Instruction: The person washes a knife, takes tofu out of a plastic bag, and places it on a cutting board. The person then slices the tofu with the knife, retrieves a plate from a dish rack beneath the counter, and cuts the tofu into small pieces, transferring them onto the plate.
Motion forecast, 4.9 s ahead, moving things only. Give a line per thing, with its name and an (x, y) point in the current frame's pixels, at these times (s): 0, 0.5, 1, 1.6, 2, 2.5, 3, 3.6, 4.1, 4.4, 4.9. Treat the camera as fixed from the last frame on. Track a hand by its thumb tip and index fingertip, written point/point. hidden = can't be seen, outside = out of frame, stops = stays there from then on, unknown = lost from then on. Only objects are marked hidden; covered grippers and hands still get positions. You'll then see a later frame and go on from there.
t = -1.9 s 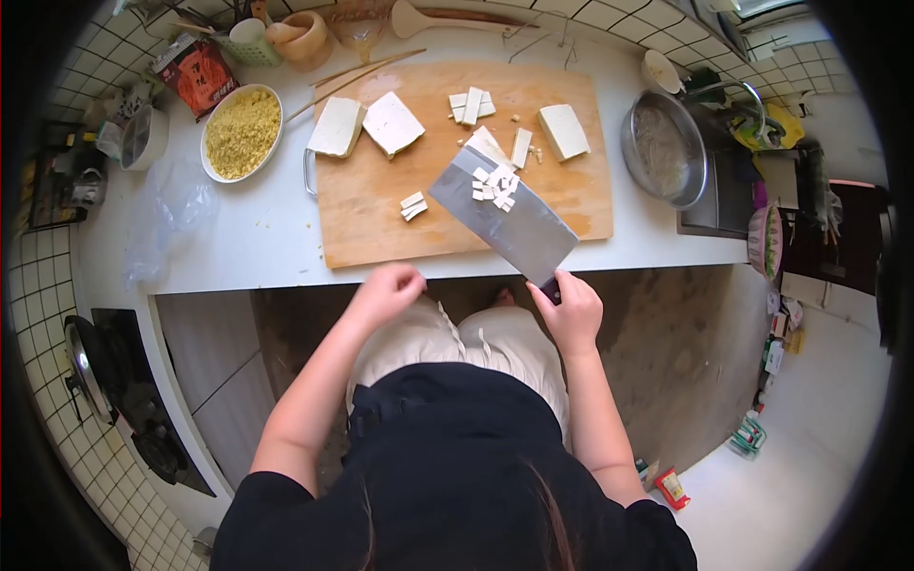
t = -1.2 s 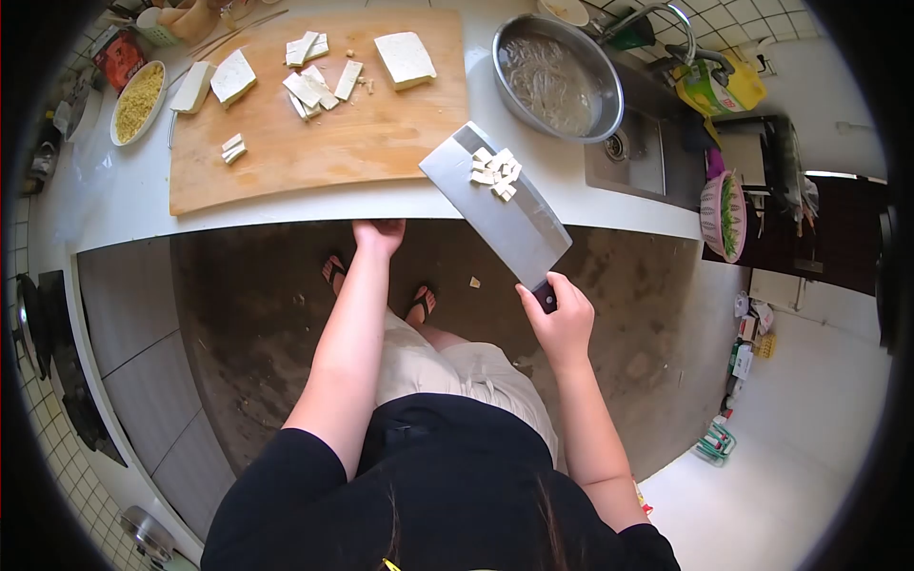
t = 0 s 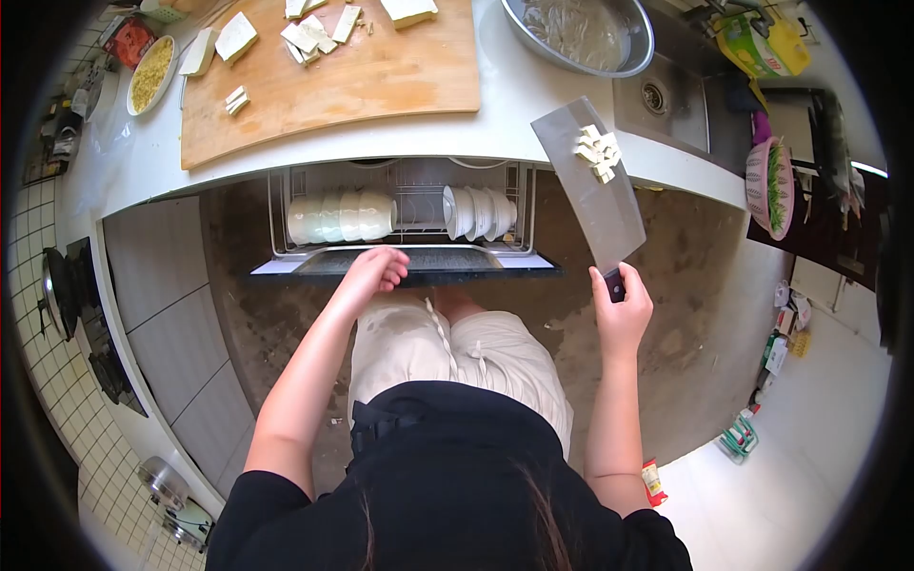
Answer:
steel cleaver with dark handle: (594, 193) (583, 219) (591, 228) (609, 213) (544, 137) (356, 121) (331, 134) (204, 127) (169, 149) (147, 158) (137, 160)
round white plate: hidden (479, 175) (478, 179) (475, 232) (311, 311) (328, 533) (241, 377) (166, 170) (179, 142) (158, 142) (158, 142)
pull-out dish rack drawer: (404, 237) (404, 262) (404, 262) (404, 262) (404, 262) (404, 262) (404, 262) hidden hidden hidden hidden
batch of diced tofu: (597, 151) (587, 186) (597, 198) (614, 176) (545, 91) (366, 62) (339, 82) (229, 96) (189, 131) (166, 142) (160, 136)
left hand: (392, 251)/(406, 261) (458, 186)/(453, 212) (453, 186)/(455, 198) (425, 246)/(421, 230) (261, 346)/(251, 320) (324, 508)/(329, 503) (230, 406)/(229, 397) (134, 203)/(139, 196) (144, 170)/(146, 176) (117, 161)/(112, 160) (137, 144)/(136, 142)
right hand: (593, 272)/(615, 268) (579, 298)/(600, 295) (579, 303)/(596, 304) (598, 297)/(613, 297) (561, 253)/(582, 246) (456, 232)/(478, 199) (429, 230)/(454, 201) (223, 189)/(232, 163) (176, 194)/(183, 169) (156, 190)/(162, 171) (145, 188)/(150, 172)

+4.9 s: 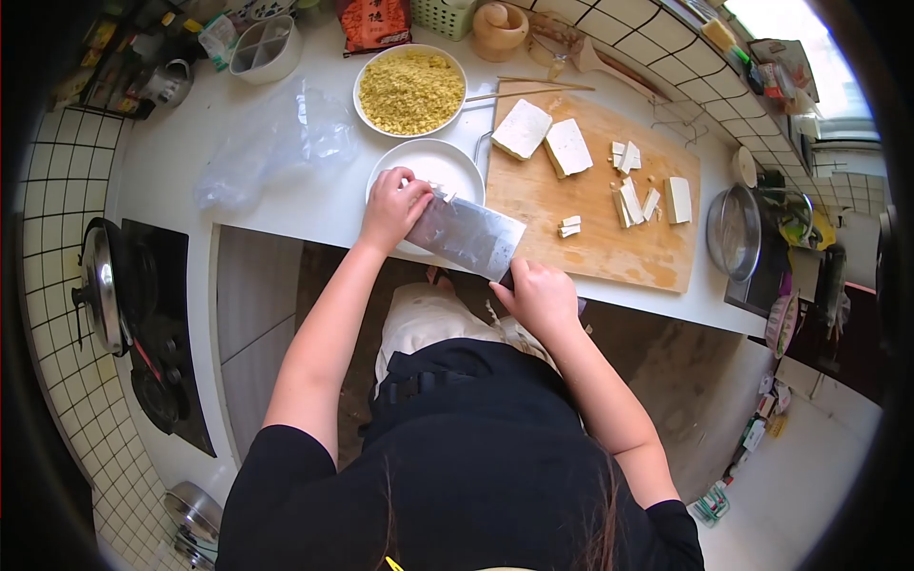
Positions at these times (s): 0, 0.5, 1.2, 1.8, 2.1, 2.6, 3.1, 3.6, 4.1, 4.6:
steel cleaver with dark handle: (468, 237) (477, 247) (597, 266) (592, 257) (590, 256) (591, 256) (590, 256) (584, 258) (553, 252) (493, 239)
batch of diced tofu: (426, 187) (440, 201) (403, 190) stops
left hand: (427, 196)/(424, 191) (454, 208)/(447, 196) (503, 236)/(499, 223) (566, 237)/(567, 220) (565, 237)/(565, 223) (564, 234)/(564, 222) (562, 233)/(560, 221) (564, 235)/(562, 220) (489, 212)/(479, 198) (442, 195)/(436, 187)
right hand: (499, 289)/(522, 279) (502, 297)/(526, 289) (601, 321)/(589, 344) (604, 309)/(596, 334) (601, 305)/(594, 330) (605, 309)/(598, 332) (605, 311)/(599, 334) (601, 307)/(596, 329) (581, 307)/(604, 306) (525, 289)/(550, 282)

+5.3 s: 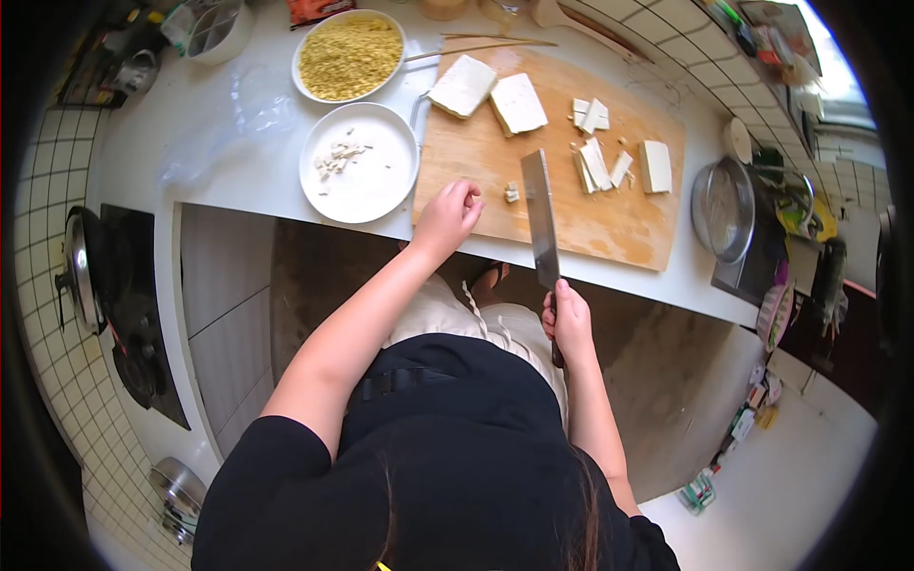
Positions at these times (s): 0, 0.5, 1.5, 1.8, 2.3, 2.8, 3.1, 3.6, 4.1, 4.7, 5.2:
steel cleaver with dark handle: (541, 223) (535, 230) (524, 225) (524, 227) (545, 226) (519, 203) (448, 195) (394, 215) (406, 195) (411, 177) (591, 232)
bunch of short tofu strips: (511, 193) (511, 194) (512, 195) (511, 195) (517, 186) (438, 181) (385, 181) hidden hidden hidden hidden
left hand: (479, 205)/(474, 194) (506, 203)/(503, 185) (498, 198)/(494, 190) (510, 206)/(505, 181) (508, 200)/(506, 178) (485, 194)/(485, 189) (388, 186)/(386, 175) (354, 183)/(350, 173) (302, 157)/(300, 155) (354, 166)/(349, 158) (524, 199)/(532, 188)
right hand: (561, 280)/(547, 306) (552, 291)/(544, 318) (539, 286)/(535, 310) (539, 288)/(533, 312) (557, 292)/(553, 318) (544, 278)/(544, 303) (486, 259)/(499, 276) (428, 260)/(460, 250) (445, 254)/(463, 270) (452, 240)/(444, 270) (589, 304)/(558, 318)

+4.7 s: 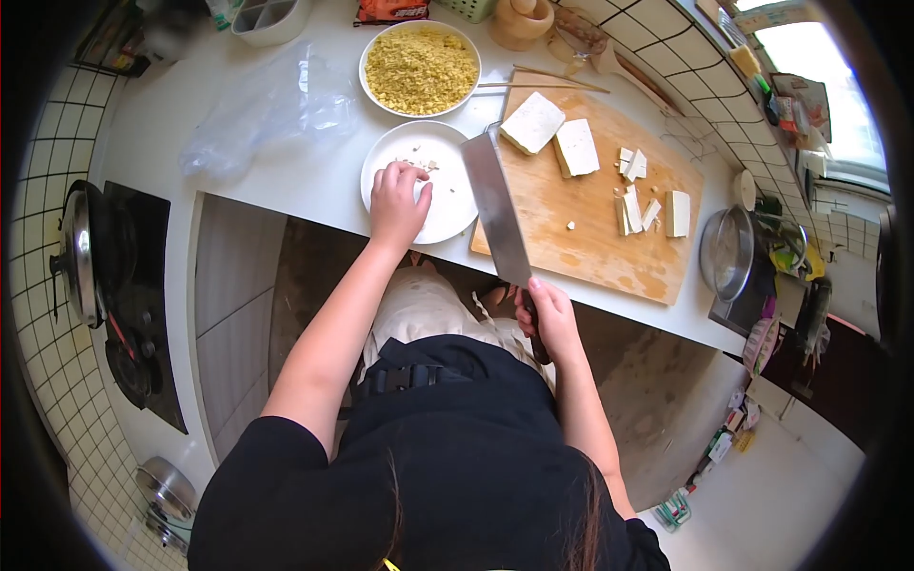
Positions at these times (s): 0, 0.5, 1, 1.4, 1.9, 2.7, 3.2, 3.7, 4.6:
steel cleaver with dark handle: (497, 211) (640, 277) (642, 294) (638, 274) (629, 280) (635, 267) (673, 288) (679, 271) (678, 272)
left hand: (427, 187)/(423, 178) (573, 237)/(581, 228) (512, 207)/(520, 199) (469, 207)/(474, 197) (547, 228)/(551, 222) (436, 200)/(441, 184) (619, 208)/(610, 188) (644, 219)/(641, 210) (617, 210)/(628, 207)
right hand: (534, 276)/(520, 302) (635, 338)/(607, 348) (635, 349)/(607, 358) (637, 330)/(611, 342) (631, 335)/(606, 350) (636, 325)/(608, 336) (667, 335)/(647, 344) (679, 319)/(665, 332) (681, 318)/(670, 331)

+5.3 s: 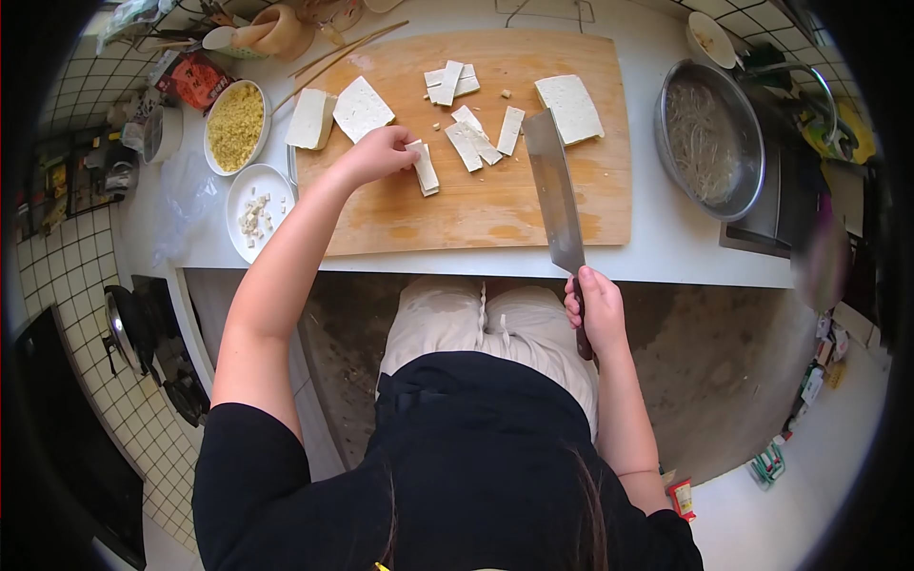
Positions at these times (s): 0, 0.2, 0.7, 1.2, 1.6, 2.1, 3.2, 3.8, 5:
steel cleaver with dark handle: (554, 196) (552, 194) (527, 193) (450, 178) (418, 162) (412, 162) (464, 155) (510, 177) (509, 195)
left hand: (418, 157)/(413, 154) (417, 154)/(414, 148) (418, 156)/(414, 147) (415, 159)/(407, 157) (410, 178)/(413, 169) (419, 179)/(416, 171) (398, 177)/(400, 162) (416, 180)/(422, 176) (410, 189)/(404, 171)
right hand: (584, 265)/(570, 291) (582, 265)/(568, 291) (561, 270)/(550, 296) (480, 252)/(477, 280) (436, 230)/(445, 260) (423, 228)/(434, 254) (500, 222)/(476, 258) (548, 247)/(518, 282) (542, 267)/(516, 300)

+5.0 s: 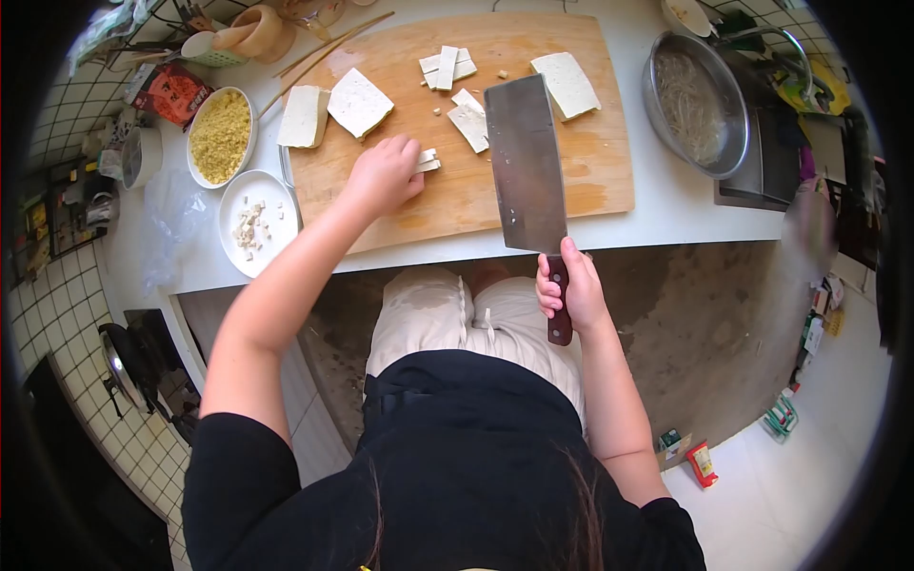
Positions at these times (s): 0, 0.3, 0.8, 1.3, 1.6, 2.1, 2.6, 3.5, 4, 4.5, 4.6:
steel cleaver with dark handle: (527, 168) (467, 163) (434, 166) (428, 173) (426, 179) (428, 178) (429, 176) (426, 182) (420, 185) stops
stack of long tofu slices: (424, 161) (411, 175) (410, 174) (412, 174) (410, 177) (410, 176) (408, 176) (404, 180) (400, 182) stops
left hand: (418, 176)/(410, 158) (410, 185)/(394, 159) (407, 194)/(395, 171) (416, 183)/(405, 168) (414, 182)/(405, 167) (413, 183)/(403, 170) (409, 184)/(399, 171) (407, 188)/(394, 173) (401, 193)/(389, 178) stops
right hand: (568, 235)/(545, 272) (502, 230)/(501, 259) (467, 228)/(477, 250) (466, 235)/(481, 263) (461, 237)/(473, 265) (461, 236)/(476, 267) (468, 235)/(474, 273) (461, 239)/(475, 270) (461, 242)/(474, 279) stops

